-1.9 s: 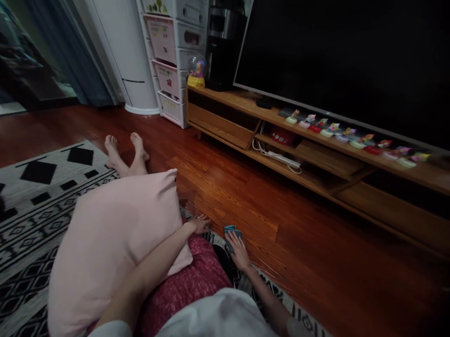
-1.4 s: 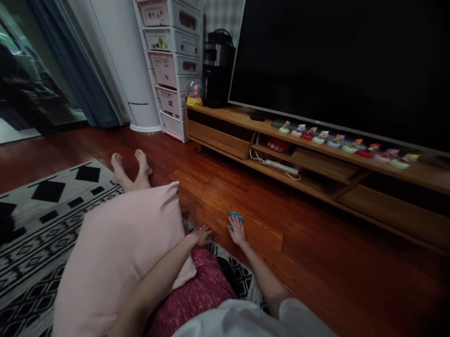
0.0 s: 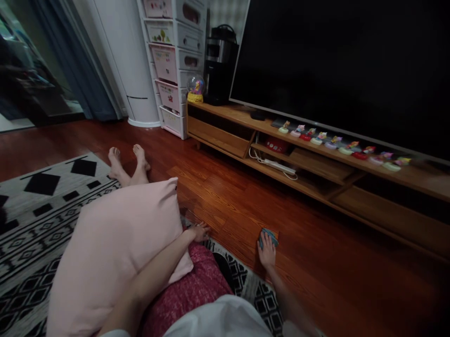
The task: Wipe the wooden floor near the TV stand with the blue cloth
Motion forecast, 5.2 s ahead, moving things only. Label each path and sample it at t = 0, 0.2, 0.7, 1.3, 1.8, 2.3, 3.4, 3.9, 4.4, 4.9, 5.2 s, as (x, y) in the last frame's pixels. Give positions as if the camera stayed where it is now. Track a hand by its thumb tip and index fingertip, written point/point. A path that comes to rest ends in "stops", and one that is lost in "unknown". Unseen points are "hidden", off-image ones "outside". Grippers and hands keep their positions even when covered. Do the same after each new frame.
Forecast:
blue cloth: (268, 240) (264, 227) (244, 242) (236, 228) (242, 215) (227, 234) (238, 226) (232, 236) (236, 214) (227, 235) (228, 214)
right hand: (258, 242)/(260, 232) (255, 225)/(258, 218) (238, 251)/(236, 239) (229, 235)/(229, 224) (235, 220)/(235, 211) (223, 244)/(219, 232) (231, 232)/(230, 223) (226, 244)/(224, 233) (229, 219)/(229, 212) (222, 245)/(219, 234) (221, 220)/(220, 212)

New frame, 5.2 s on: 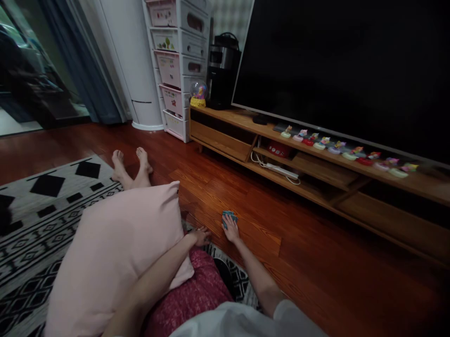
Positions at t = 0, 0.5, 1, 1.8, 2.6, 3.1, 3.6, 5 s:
blue cloth: (229, 219) (228, 243) (232, 219) (247, 224) (250, 233) (235, 250) (240, 227) (239, 238)
right hand: (223, 225)/(221, 217) (224, 254)/(220, 242) (226, 224)/(224, 216) (242, 230)/(241, 222) (241, 238)/(244, 229) (227, 259)/(228, 246) (230, 232)/(234, 222) (230, 244)/(232, 233)

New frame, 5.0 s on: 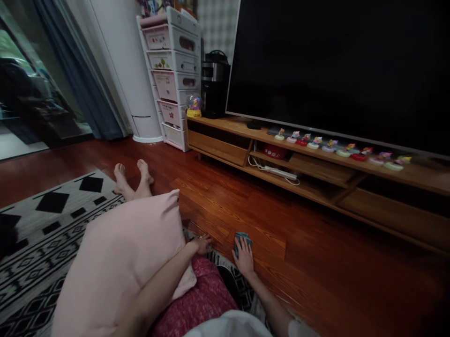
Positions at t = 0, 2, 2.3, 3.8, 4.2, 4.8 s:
blue cloth: (243, 243) (257, 243) (260, 262) (246, 243) (268, 253) (244, 250)
right hand: (234, 250)/(235, 239) (248, 248)/(250, 237) (253, 272)/(251, 257) (240, 250)/(240, 239) (261, 260)/(260, 248) (238, 259)/(236, 247)

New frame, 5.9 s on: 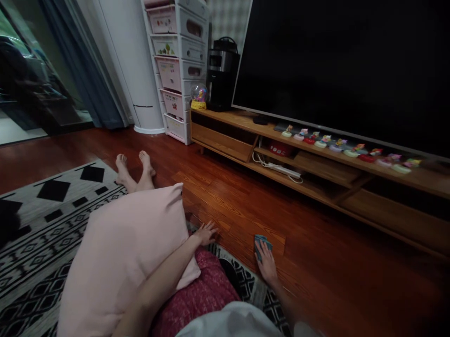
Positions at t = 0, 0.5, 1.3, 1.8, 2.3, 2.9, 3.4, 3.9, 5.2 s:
blue cloth: (263, 246) (240, 238) (234, 212) (203, 198) (234, 205) (248, 224) (236, 240) (233, 240) (233, 235)
left hand: (214, 242)/(218, 231) (213, 235)/(215, 223) (191, 217)/(196, 204) (192, 222)/(196, 207) (193, 222)/(196, 212) (193, 229)/(196, 218) (201, 240)/(208, 230) (202, 241)/(208, 230) (203, 244)/(209, 232)
right hand: (255, 253)/(254, 242) (234, 250)/(233, 238) (227, 218)/(228, 209) (196, 205)/(198, 196) (226, 208)/(229, 201) (240, 229)/(241, 220) (227, 248)/(229, 235) (225, 250)/(226, 236) (226, 244)/(225, 231)

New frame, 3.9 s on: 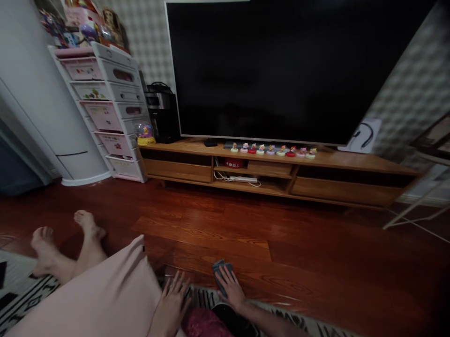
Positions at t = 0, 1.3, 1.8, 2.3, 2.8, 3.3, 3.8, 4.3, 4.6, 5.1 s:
blue cloth: (223, 272) (221, 267) (216, 251) (220, 262) (222, 278) (219, 264) (224, 251) (223, 276) (217, 258) (223, 264)
right hand: (218, 291)/(214, 272) (217, 283)/(212, 267) (212, 264)/(209, 252) (216, 277)/(210, 263) (220, 299)/(213, 281) (215, 278)/(210, 263) (217, 262)/(217, 250) (218, 292)/(214, 274) (210, 273)/(210, 256) (215, 280)/(214, 261)

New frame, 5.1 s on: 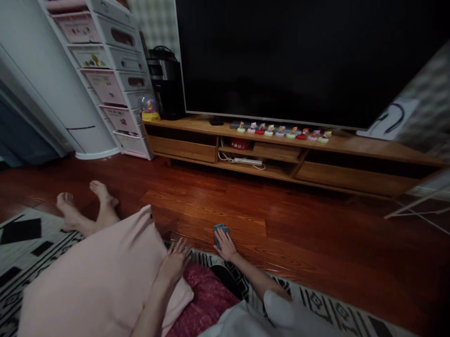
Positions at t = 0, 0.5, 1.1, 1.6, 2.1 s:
blue cloth: (221, 235) (224, 248) (221, 243) (217, 228) (222, 238)
right hand: (214, 246)/(213, 232) (221, 263)/(216, 248) (217, 259)/(213, 243) (210, 239)/(210, 226) (217, 252)/(214, 238)

